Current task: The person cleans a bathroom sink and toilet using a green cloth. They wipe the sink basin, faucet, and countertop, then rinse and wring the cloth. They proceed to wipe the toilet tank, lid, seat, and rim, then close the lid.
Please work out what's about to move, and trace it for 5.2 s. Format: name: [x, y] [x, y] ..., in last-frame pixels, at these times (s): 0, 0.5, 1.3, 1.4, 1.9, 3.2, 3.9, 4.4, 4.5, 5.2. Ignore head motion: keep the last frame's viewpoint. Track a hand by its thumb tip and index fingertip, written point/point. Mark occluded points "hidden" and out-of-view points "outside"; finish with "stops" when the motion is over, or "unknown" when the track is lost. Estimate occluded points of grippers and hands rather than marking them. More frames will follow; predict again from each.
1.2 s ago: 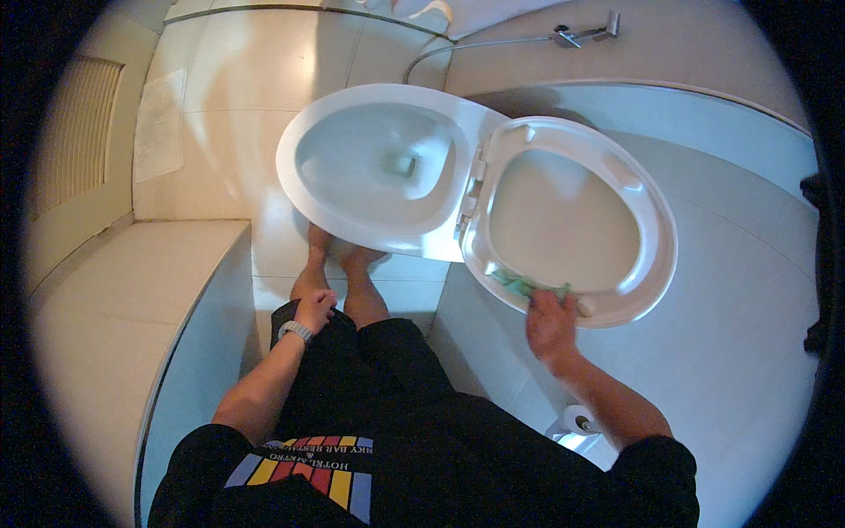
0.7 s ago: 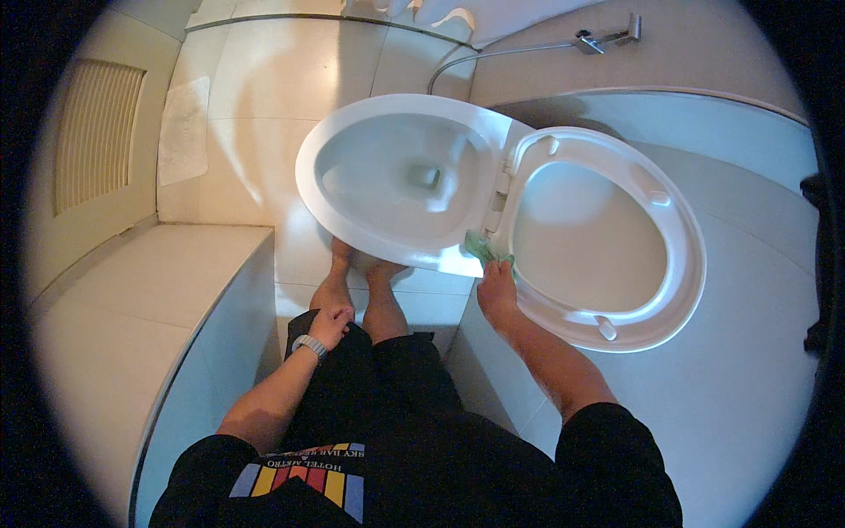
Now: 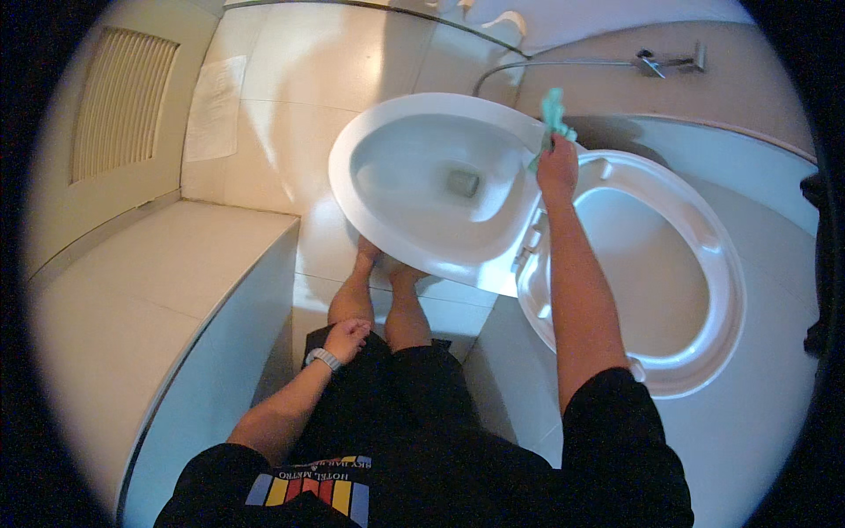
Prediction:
green cloth: [553, 116] [344, 132] [460, 259] [485, 260] [489, 346] hidden [623, 349] [647, 340] [639, 317] [566, 205]
white toilet seat ring: [636, 271] [636, 271] [636, 271] [636, 271] [502, 220] [532, 206] stops
white toilet lid: [642, 271] [642, 271] [642, 271] [642, 271] [642, 271] [642, 271] [480, 210] [468, 210] [468, 210] [466, 217]
left hand: [368, 327]/[369, 327] [360, 326]/[365, 327] [583, 349]/[596, 319] [621, 388]/[649, 335] [482, 348]/[497, 263] [651, 391]/[687, 347] [487, 292]/[427, 207] [465, 275]/[404, 217] [471, 283]/[410, 221] [475, 317]/[372, 241]
right hand: [541, 145]/[548, 140] [327, 173]/[335, 148] [469, 290]/[480, 270] [479, 298]/[490, 278] [508, 347]/[504, 342] [644, 326]/[656, 316] [647, 327]/[658, 301] [664, 328]/[670, 313] [643, 329]/[649, 315] [578, 170]/[577, 172]

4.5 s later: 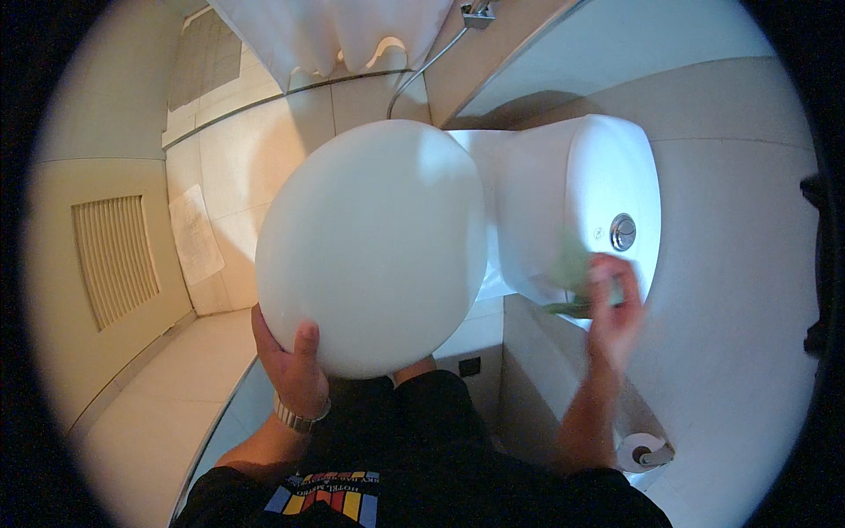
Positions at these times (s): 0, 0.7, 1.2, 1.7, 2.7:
green cloth: [576, 275] [502, 192] [495, 126] [505, 219] [629, 273]
white toilet lid: [372, 248] [371, 257] [384, 258] [375, 252] [508, 212]
left hand: [307, 317]/[277, 288] [311, 342]/[264, 309] [320, 334]/[292, 308] [296, 313]/[273, 295] [636, 301]/[606, 261]
right hand: [585, 286]/[590, 266] [495, 153]/[499, 155] [506, 160]/[512, 146] [499, 260]/[503, 239] [601, 306]/[623, 281]

